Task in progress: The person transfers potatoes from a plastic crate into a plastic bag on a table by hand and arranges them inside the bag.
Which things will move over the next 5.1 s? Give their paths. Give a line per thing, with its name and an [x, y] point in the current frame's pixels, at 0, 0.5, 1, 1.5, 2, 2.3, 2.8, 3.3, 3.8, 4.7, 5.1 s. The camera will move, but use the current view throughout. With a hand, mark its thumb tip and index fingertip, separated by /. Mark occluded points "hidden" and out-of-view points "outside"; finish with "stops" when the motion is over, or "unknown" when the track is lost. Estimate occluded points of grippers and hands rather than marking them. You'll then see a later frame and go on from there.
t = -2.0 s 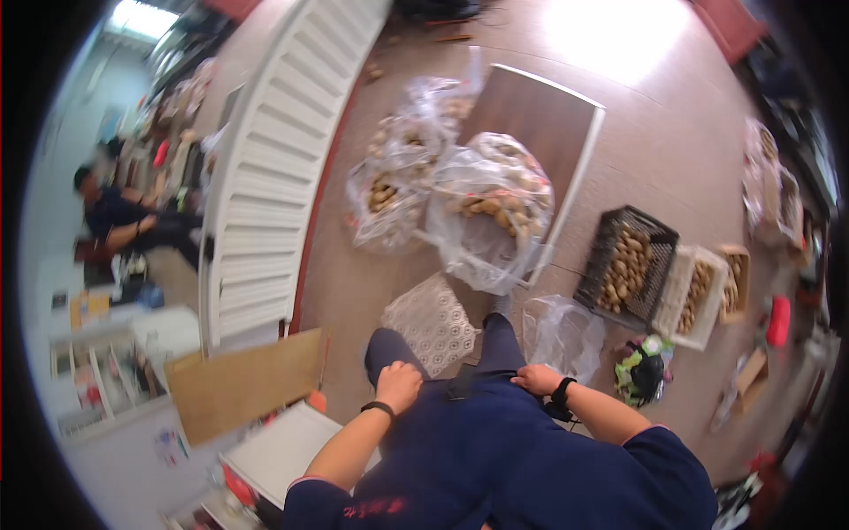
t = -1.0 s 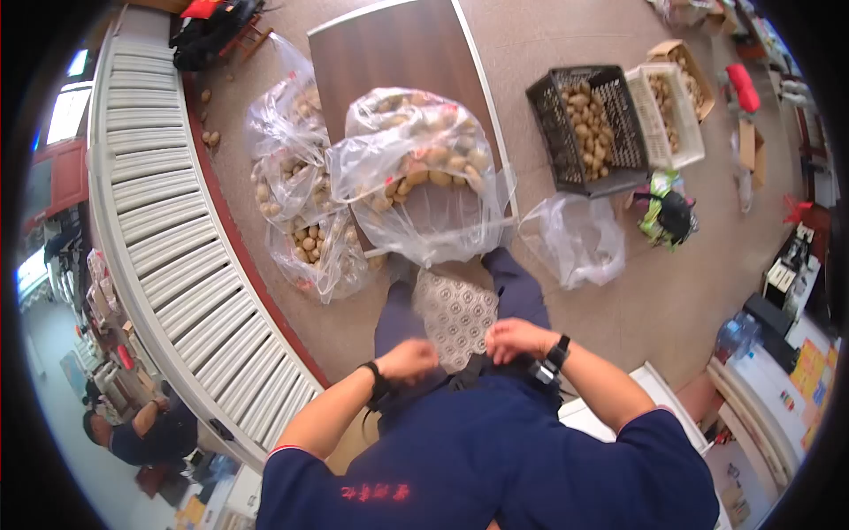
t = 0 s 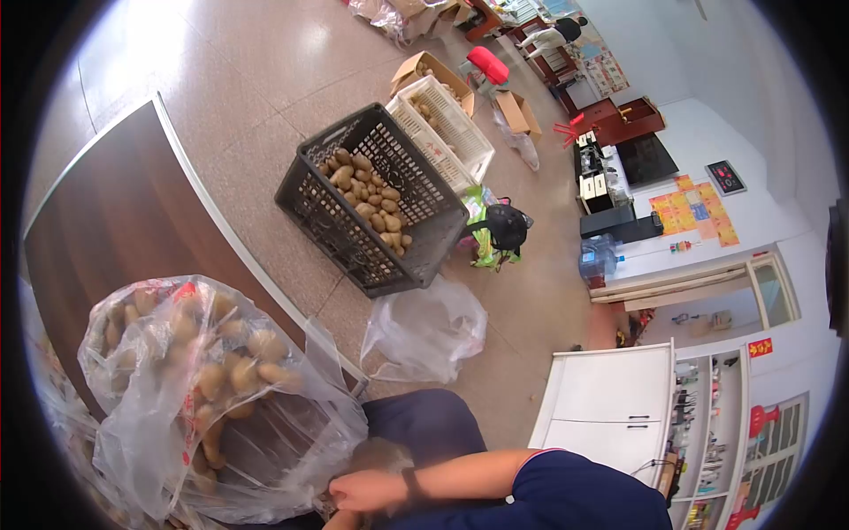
black plastic crate: [371, 199] [371, 199] [371, 199] [371, 199] [371, 199] [371, 199] [379, 205] [372, 200] [377, 223] stops
left hand: [330, 461]/[322, 453] [318, 448]/[311, 442] [313, 435]/[307, 431] [369, 447]/[367, 445] [376, 458]/[379, 450] [419, 485]/[422, 479] [310, 522]/[316, 515] [273, 485]/[273, 478] [307, 497]/[306, 489] outside outside
right hand: [343, 508]/[340, 496] [336, 509]/[330, 497] [369, 516]/[352, 501] [466, 445]/[455, 426] [476, 451]/[463, 432] [480, 430]/[465, 420] [430, 322]/[430, 301] [422, 286]/[417, 278] [381, 338]/[381, 311] [425, 476]/[398, 457] [423, 496]/[403, 483]

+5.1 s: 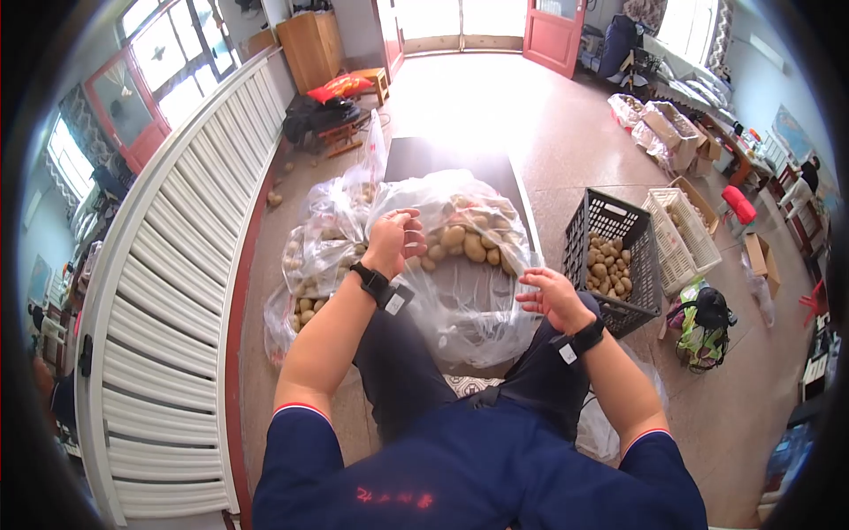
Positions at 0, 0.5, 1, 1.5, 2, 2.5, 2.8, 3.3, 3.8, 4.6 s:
large clear plastic bag of potatoes: [454, 262] [454, 262] [454, 262] [454, 262] [454, 262] [454, 262] [454, 262] [448, 255] [457, 253] [456, 245]
left hand: [407, 216]/[416, 212] [448, 233]/[458, 232] [465, 226]/[474, 228] [447, 235]/[453, 235] [451, 235]/[458, 236] [447, 241]/[454, 242] [444, 236]/[450, 236] [430, 242]/[433, 245] [428, 250]/[429, 250] [429, 235]/[429, 237]
right hand: [529, 278]/[525, 273] [540, 285]/[535, 282] [514, 256]/[507, 255] [531, 219]/[528, 217] [559, 448]/[552, 449] [583, 487]/[579, 491] [550, 356]/[549, 362] [453, 223]/[452, 217] [521, 197]/[533, 189] [461, 191]/[458, 195]

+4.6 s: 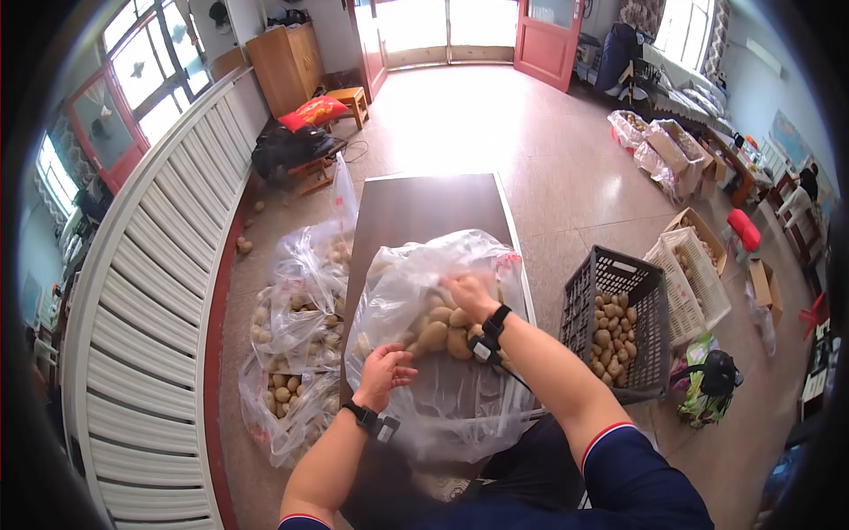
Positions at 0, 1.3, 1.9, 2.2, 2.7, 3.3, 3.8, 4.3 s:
left hand: [401, 354]/[403, 348] [419, 354]/[422, 351] [415, 360]/[417, 358] [412, 362]/[414, 359] [395, 361]/[401, 358] [256, 435]/[260, 430] unknown
right hand: [443, 284]/[438, 287] [491, 354]/[499, 328] outside unknown

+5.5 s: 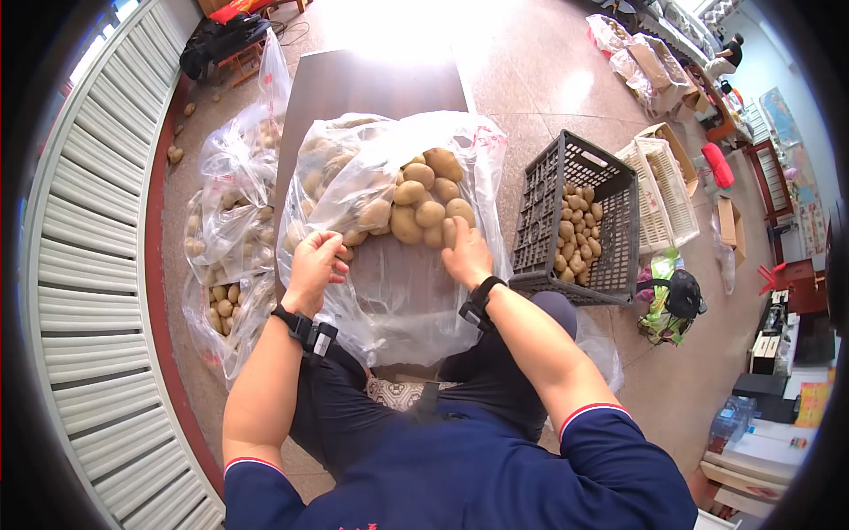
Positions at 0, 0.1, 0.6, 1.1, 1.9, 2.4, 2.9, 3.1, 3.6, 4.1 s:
oblong potato: [451, 232] [456, 228] [580, 228] [571, 262] hidden hidden hidden hidden hidden hidden
large oval potato: [406, 224] [406, 224] [406, 224] [406, 224] [406, 224] [395, 244] [411, 234] [450, 246] [567, 240] hidden
small knobbly potato: [434, 235] [434, 235] [434, 235] [434, 235] [423, 218] [416, 251] [425, 273] stops
left hand: [338, 237]/[342, 238] [339, 232]/[341, 233] [349, 230]/[352, 228] [378, 238]/[378, 239] [399, 238]/[392, 230] [400, 241]/[394, 245] [415, 250]/[397, 225] [435, 267]/[433, 242] [408, 276]/[409, 251] [415, 274]/[399, 252]
right hand: [452, 249]/[460, 219] [455, 243]/[467, 215] [591, 218]/[576, 222] [587, 250]/[578, 259] [420, 230]/[423, 203] [420, 265]/[411, 237] [423, 248]/[419, 238] [456, 230]/[442, 234] [578, 222]/[568, 232] [560, 229]/[560, 230]

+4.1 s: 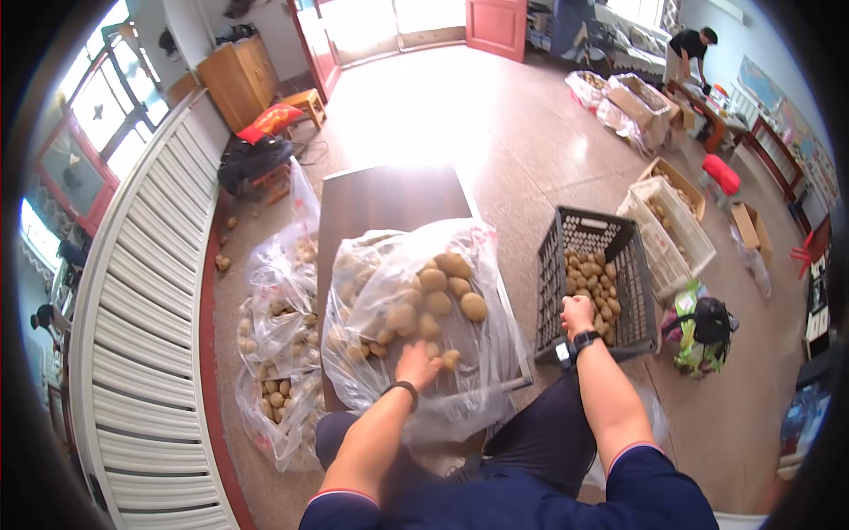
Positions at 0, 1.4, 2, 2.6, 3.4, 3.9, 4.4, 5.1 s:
small knobbly potato: [451, 359] [451, 359] [452, 355] [443, 345] [555, 300] hidden hidden hidden
medium brown potato: [431, 350] [428, 325] [428, 325] [428, 325] [428, 325] [428, 325] [428, 325] [437, 336]
left hand: [438, 361]/[424, 344] [397, 331]/[399, 326] [453, 369]/[453, 353] [446, 344]/[449, 341] [434, 347]/[428, 337] [411, 330]/[402, 317] [413, 334]/[405, 311] [434, 327]/[441, 328]
right hand: [564, 299]/[566, 300] [535, 291]/[535, 297] [569, 302]/[566, 303] [469, 337]/[471, 336] [549, 286]/[551, 291] [580, 303]/[582, 305] [536, 302]/[547, 294] [466, 353]/[466, 323]

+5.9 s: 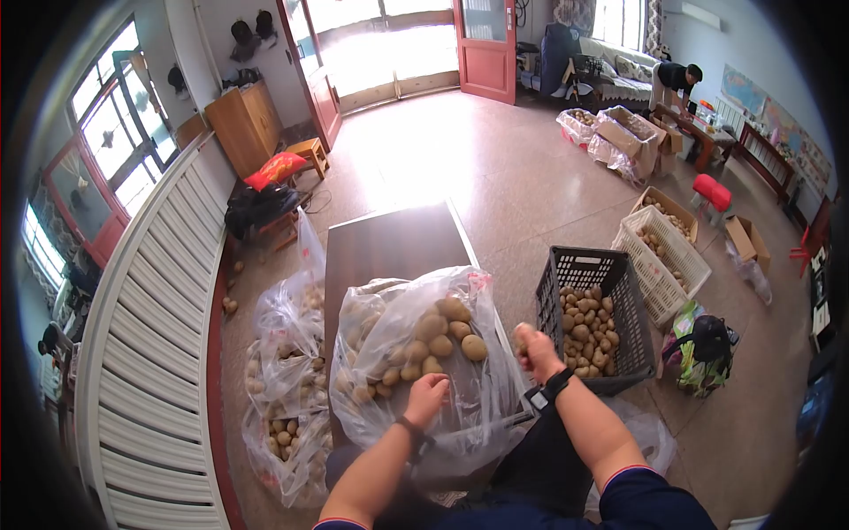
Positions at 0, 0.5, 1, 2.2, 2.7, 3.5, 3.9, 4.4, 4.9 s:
medium brown potato: [523, 339] [578, 339] hidden hidden hidden hidden hidden hidden hidden
small round potato: hidden hidden hidden [387, 387] [422, 381] [502, 342] hidden hidden hidden
left hand: [447, 381]/[449, 379] [436, 379]/[434, 375] [417, 386]/[410, 378] [420, 400]/[402, 381] [438, 382]/[428, 383] [449, 383]/[446, 380] [431, 388]/[426, 379] [425, 388]/[417, 374] [420, 394]/[411, 383]
right hand: [521, 326]/[521, 339] [581, 328]/[573, 340] [555, 329]/[554, 332] [510, 348]/[515, 344] [487, 370]/[490, 355] [494, 344]/[496, 347] [576, 322]/[567, 332] [569, 329]/[563, 335] [535, 333]/[536, 336]

